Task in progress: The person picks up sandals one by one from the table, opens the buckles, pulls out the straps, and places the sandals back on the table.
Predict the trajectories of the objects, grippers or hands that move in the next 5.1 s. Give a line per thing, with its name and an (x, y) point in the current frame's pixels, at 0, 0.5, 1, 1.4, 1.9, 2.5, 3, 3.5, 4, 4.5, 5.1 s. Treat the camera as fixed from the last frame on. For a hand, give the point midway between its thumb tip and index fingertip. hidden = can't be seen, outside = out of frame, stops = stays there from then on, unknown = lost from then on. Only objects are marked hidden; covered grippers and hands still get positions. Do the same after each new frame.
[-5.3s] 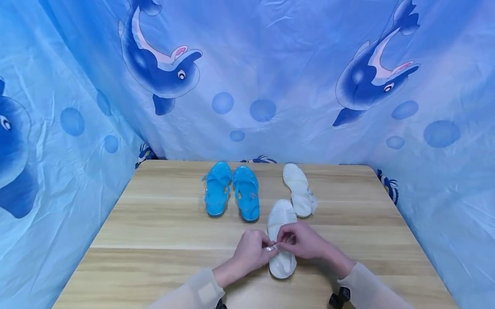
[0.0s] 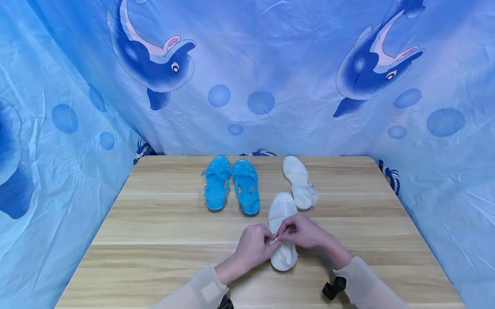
left hand: (274, 242) (274, 242) (274, 244) (274, 244) (274, 243) (274, 243) (274, 242) (271, 232) (278, 237) stops
right hand: (275, 241) (274, 241) (276, 241) (275, 241) (276, 240) (276, 240) (277, 238) (261, 237) (279, 240) stops

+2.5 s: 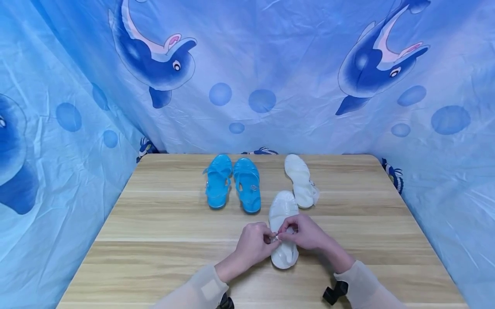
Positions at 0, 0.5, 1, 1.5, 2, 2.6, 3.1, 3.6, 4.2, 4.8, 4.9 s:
left hand: (275, 241) (275, 241) (271, 231) (278, 236) stops
right hand: (276, 239) (278, 237) (262, 236) (280, 239) (281, 239) (280, 238) stops

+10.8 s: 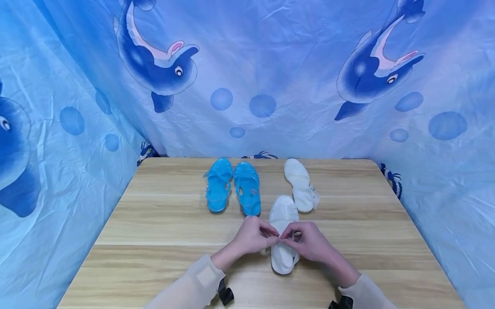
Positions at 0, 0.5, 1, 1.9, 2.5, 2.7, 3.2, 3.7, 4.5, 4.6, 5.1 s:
white sandal: (284, 234) (284, 234) (284, 235) (284, 235) (284, 235) (284, 235) (283, 234) (278, 206) (273, 191) (274, 191) (275, 196)
left hand: (276, 239) (276, 239) (275, 240) (275, 240) (275, 239) (274, 237) (278, 198) (271, 182) (271, 168) (274, 172) (288, 170)
right hand: (278, 243) (275, 242) (276, 243) (275, 243) (276, 242) (276, 241) (274, 256) (271, 227) (264, 205) (266, 206) (298, 201)

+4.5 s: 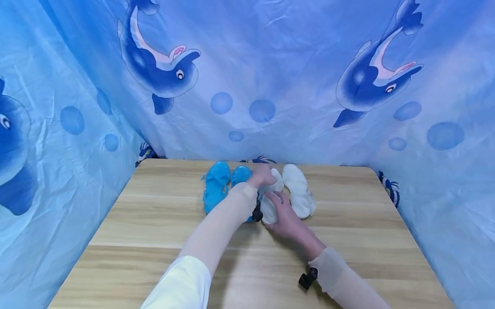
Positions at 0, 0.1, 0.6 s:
left hand: (270, 173) (273, 176) (286, 174)
right hand: (261, 209) (263, 210) (295, 207)

